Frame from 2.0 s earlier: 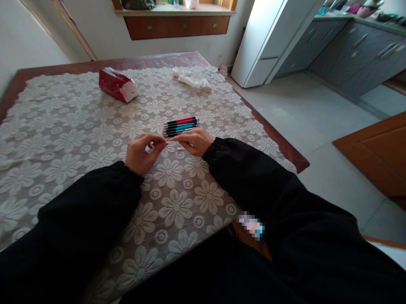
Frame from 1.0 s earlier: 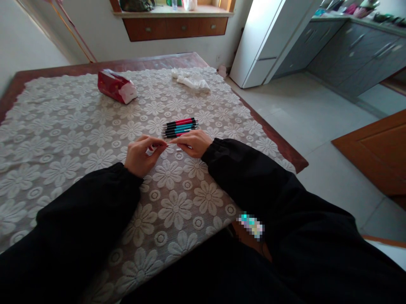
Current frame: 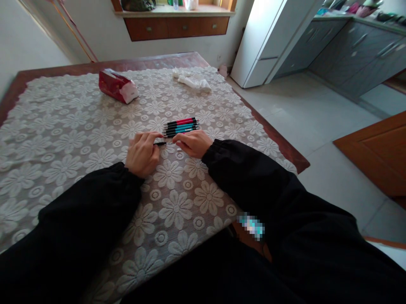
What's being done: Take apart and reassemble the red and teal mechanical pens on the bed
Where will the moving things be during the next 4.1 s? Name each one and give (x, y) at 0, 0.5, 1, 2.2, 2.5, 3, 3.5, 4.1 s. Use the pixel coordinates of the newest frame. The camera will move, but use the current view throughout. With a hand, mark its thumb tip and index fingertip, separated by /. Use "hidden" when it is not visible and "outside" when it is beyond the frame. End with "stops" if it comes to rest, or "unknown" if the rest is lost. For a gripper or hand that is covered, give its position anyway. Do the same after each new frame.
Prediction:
teal pen with black grip: (160, 144) (161, 142) (163, 142) (171, 149) (166, 147) (160, 144) (158, 144) (160, 147)
left hand: (158, 146)/(164, 137) (160, 145)/(166, 142) (162, 145)/(169, 142) (169, 153)/(177, 143) (164, 149)/(174, 143) (159, 147)/(166, 142) (159, 147)/(164, 143) (163, 148)/(168, 145)
right hand: (177, 143)/(173, 143) (178, 142)/(175, 143) (180, 143)/(176, 143) (177, 137)/(172, 135) (181, 129)/(174, 134) (177, 152)/(174, 152) (177, 144)/(179, 146) (177, 139)/(179, 140)

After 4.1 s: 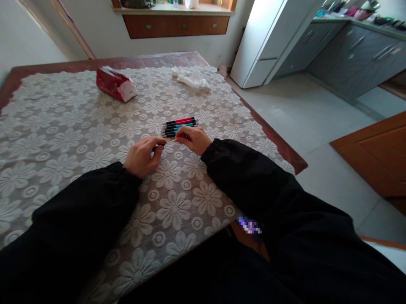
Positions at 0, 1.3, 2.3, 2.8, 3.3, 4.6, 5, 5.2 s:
teal pen with black grip: (159, 147) hidden (182, 142) (174, 149) stops
left hand: (162, 148)/(166, 144) (171, 155)/(174, 147) (167, 150)/(166, 151) (168, 152)/(169, 152) (158, 155)/(171, 144) (167, 152)/(170, 152) stops
right hand: (176, 139)/(178, 140) (171, 150)/(169, 143) (180, 142)/(179, 141) (174, 150)/(172, 149) (175, 148)/(168, 149) (172, 152)/(173, 148) (171, 149)/(175, 148) (171, 149)/(176, 150)

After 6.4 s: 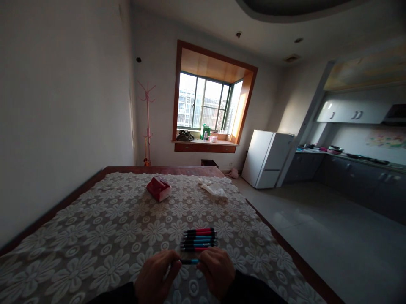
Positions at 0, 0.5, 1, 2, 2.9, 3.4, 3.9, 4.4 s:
bunch of red and teal pens: (199, 239) (199, 239) (199, 239) (199, 239) (190, 250) (174, 261) (168, 260) (160, 259)
teal pen with black grip: (191, 262) (190, 263) (189, 264) (198, 254) hidden hidden hidden hidden
left hand: (179, 262)/(179, 269) (179, 260)/(175, 278) (180, 263)/(179, 273) (177, 266)/(182, 262) (189, 287)/(194, 257) (185, 269)/(189, 263) (181, 261)/(185, 252) (175, 253)/(171, 260)
right hand: (197, 264)/(201, 269) (196, 266)/(199, 267) (194, 268)/(197, 270) (204, 257)/(200, 237) (202, 259)/(191, 248) (184, 278)/(177, 247) outside/(177, 250) (192, 273)/(180, 255)

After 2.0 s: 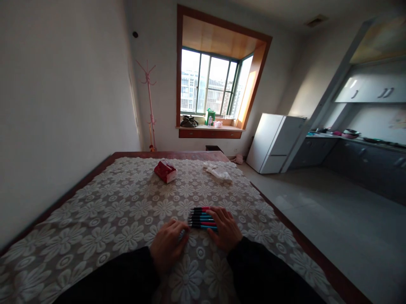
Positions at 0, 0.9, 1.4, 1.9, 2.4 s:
bunch of red and teal pens: (203, 217) (197, 223) (183, 231) (178, 230) (170, 229)
left hand: (186, 236)/(190, 232) (196, 251)/(200, 229) (193, 238)/(196, 234) (189, 231)/(192, 225) (183, 225)/(180, 230)
right hand: (210, 229)/(206, 213) (208, 231)/(198, 222) (193, 245)/(185, 220) (186, 267)/(185, 223) (199, 242)/(188, 227)

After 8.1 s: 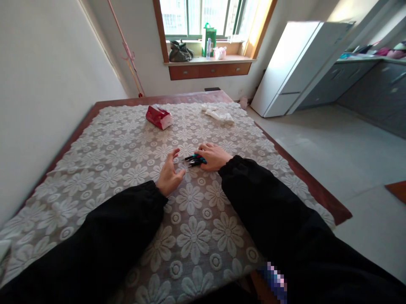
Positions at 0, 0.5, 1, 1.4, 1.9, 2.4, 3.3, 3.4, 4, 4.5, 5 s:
bunch of red and teal pens: (197, 160) (193, 152) (159, 164) (158, 154) (165, 151) (164, 154) (158, 154) stops
teal pen barrel: hidden hidden hidden hidden hidden hidden hidden hidden (156, 166) (193, 163) (193, 168)
left hand: (184, 170)/(181, 149) (192, 169)/(181, 147) (173, 156)/(174, 159) (173, 152)/(171, 152) (166, 160)/(169, 144) (162, 163)/(160, 159) (159, 163)/(158, 159) (159, 162)/(158, 158) (166, 163)/(167, 157) (191, 166)/(187, 163) (189, 171)/(188, 169)
right hand: (202, 166)/(196, 156) (192, 160)/(190, 154) (183, 179)/(175, 154) (190, 160)/(191, 144) (190, 160)/(194, 140) (210, 155)/(210, 140) (270, 279)/(266, 268) (271, 280)/(265, 269) (317, 258)/(306, 252) (192, 167)/(192, 164) (196, 169)/(195, 171)

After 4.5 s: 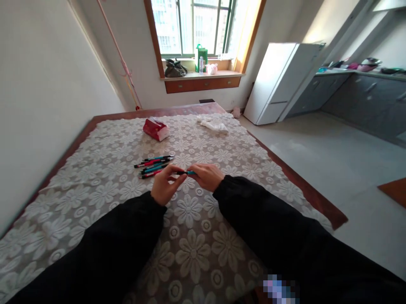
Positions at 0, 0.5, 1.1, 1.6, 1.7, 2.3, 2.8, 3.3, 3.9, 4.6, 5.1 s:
teal pen barrel: (190, 173) (190, 179) (191, 178) (191, 179) (191, 179) (193, 179) (203, 168) hidden hidden hidden (204, 168)
black pen grip section: (182, 172) (183, 179) (183, 179) (186, 180) (183, 180) (183, 180) (180, 176) stops
left hand: (188, 176)/(184, 173) (187, 181)/(186, 180) (186, 181)/(186, 180) (185, 179)/(184, 180) (186, 180)/(184, 178) (186, 180)/(184, 181) (179, 177)/(180, 178) stops
right hand: (189, 177)/(189, 174) (193, 179)/(192, 181) (193, 180)/(197, 182) (192, 180)/(194, 180) (192, 180)/(194, 180) (190, 182)/(193, 179) (204, 168)/(200, 168) (200, 171)/(198, 174) (197, 176)/(195, 177) (199, 173)/(197, 174) (207, 168)/(203, 169)

